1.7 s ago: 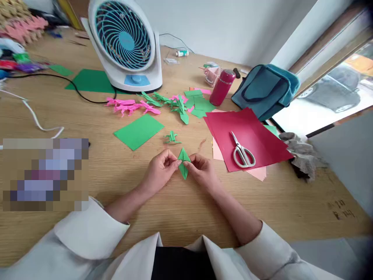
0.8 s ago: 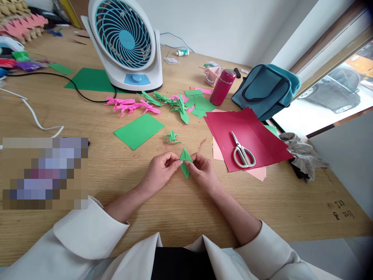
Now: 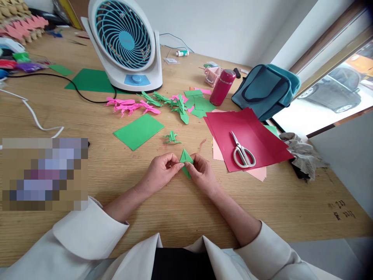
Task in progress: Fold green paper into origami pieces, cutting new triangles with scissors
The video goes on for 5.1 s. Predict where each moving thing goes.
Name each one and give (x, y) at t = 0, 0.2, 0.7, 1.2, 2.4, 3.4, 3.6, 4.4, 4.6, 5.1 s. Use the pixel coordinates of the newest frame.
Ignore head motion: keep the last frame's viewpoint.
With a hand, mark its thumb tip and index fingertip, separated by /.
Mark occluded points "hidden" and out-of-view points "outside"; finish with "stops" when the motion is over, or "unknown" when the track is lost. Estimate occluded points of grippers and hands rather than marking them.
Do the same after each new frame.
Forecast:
folded green origami paper: (186, 161) (185, 160) (181, 163) (181, 166) (185, 164) (186, 162) (185, 161) (179, 164) stops
left hand: (184, 164)/(177, 168) (185, 164)/(182, 163) (185, 164)/(176, 167) (182, 160)/(178, 165) (182, 163)/(175, 168) (182, 164)/(178, 166) (181, 163)/(179, 164) (180, 161)/(178, 156) (179, 161)/(178, 157) (178, 160)/(177, 160)
right hand: (184, 162)/(188, 168) (183, 163)/(187, 168) (180, 168)/(184, 171) (180, 170)/(186, 173) (186, 160)/(189, 166) (180, 167)/(184, 168) (180, 166)/(184, 166) (184, 162)/(187, 167) (186, 159)/(187, 168) (188, 158)/(186, 162)

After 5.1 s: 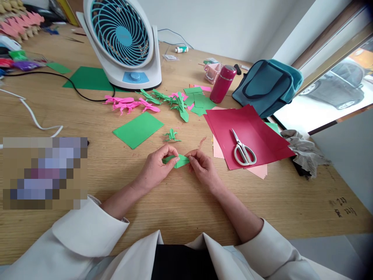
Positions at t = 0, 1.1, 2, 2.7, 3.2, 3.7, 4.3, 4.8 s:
folded green origami paper: (180, 161) (177, 166) stops
left hand: (178, 159)/(177, 158) (174, 160)/(179, 161) (171, 171)/(176, 172) (172, 174)/(173, 177) (173, 171)/(173, 175) stops
right hand: (188, 156)/(187, 160) (183, 168)/(181, 168) (179, 172)/(180, 173) (180, 173)/(183, 177) (178, 172)/(180, 175) (179, 171)/(179, 175) (184, 170)/(182, 174) (182, 171)/(182, 174)

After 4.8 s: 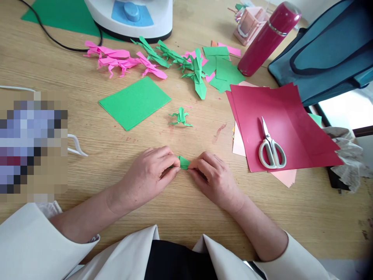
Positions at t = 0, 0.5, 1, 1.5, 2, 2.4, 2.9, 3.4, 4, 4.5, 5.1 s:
left hand: (177, 166)/(177, 171) (179, 167)/(177, 171) (177, 166)/(175, 171) (176, 165)/(175, 171) (176, 166)/(175, 171) (174, 167)/(175, 171) (173, 165)/(172, 171) (171, 167)/(171, 171) (162, 182)/(179, 171) (161, 183)/(177, 172) (159, 185)/(178, 172)
right hand: (191, 169)/(190, 171) (192, 167)/(191, 171) (194, 167)/(195, 171) (199, 168)/(200, 172) (191, 174)/(183, 174) (192, 173)/(184, 173) (191, 173)/(184, 175) (189, 178)/(179, 173) (189, 176)/(180, 173) (196, 177)/(184, 172) (192, 181)/(182, 171)

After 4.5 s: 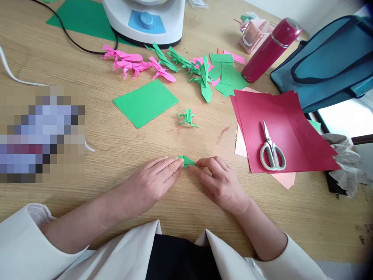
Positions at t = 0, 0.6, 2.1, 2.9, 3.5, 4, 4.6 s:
folded green origami paper: (185, 161) (187, 161) (188, 162) (188, 164) (183, 163) (212, 157) (204, 165)
left hand: (169, 178)/(184, 168) (167, 180)/(185, 168) (168, 178)/(188, 169) (183, 165)/(184, 165) (184, 167)/(185, 163) (219, 160)/(208, 155) (211, 165)/(203, 168)
right hand: (201, 174)/(190, 168) (197, 177)/(188, 168) (207, 178)/(197, 170) (215, 173)/(203, 166) (216, 171)/(204, 164) (216, 164)/(214, 168) (211, 169)/(211, 172)

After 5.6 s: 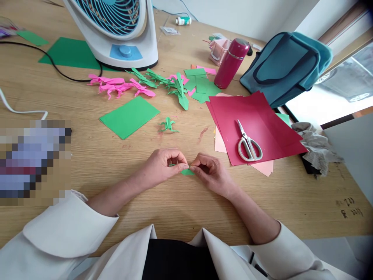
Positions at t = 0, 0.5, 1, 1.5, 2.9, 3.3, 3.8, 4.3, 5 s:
folded green origami paper: (186, 171) (188, 171) (186, 165) (183, 163) (179, 168) (182, 168) (180, 168) stops
left hand: (188, 165)/(185, 169) (187, 165)/(185, 170) (185, 160)/(179, 163) (184, 156)/(180, 161) (171, 178)/(178, 175) (177, 171)/(178, 174) (172, 169)/(174, 174) (170, 169)/(171, 175) (170, 169)/(171, 175)
right hand: (190, 167)/(193, 174) (192, 167)/(195, 172) (195, 161)/(201, 167) (187, 175)/(185, 168) (185, 174)/(186, 178) (186, 172)/(185, 175) stops

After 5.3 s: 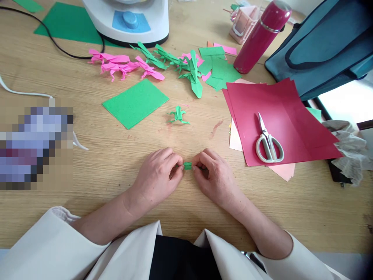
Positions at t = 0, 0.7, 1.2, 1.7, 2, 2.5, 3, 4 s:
folded green origami paper: (188, 166) (187, 166) (187, 166) (187, 165) (187, 165) (187, 165) (187, 165) (198, 166)
left hand: (178, 165)/(179, 170) (178, 165)/(178, 171) (178, 164)/(177, 168) (178, 164)/(176, 170) (178, 164)/(177, 168) (176, 163)/(175, 168) (171, 162)/(175, 162) (188, 187)/(194, 169)
right hand: (197, 167)/(195, 171) (198, 167)/(197, 170) (194, 168)/(195, 170) (196, 167)/(198, 171) (196, 166)/(197, 169) (198, 166)/(196, 166) (198, 166)/(196, 166) (209, 164)/(202, 167)

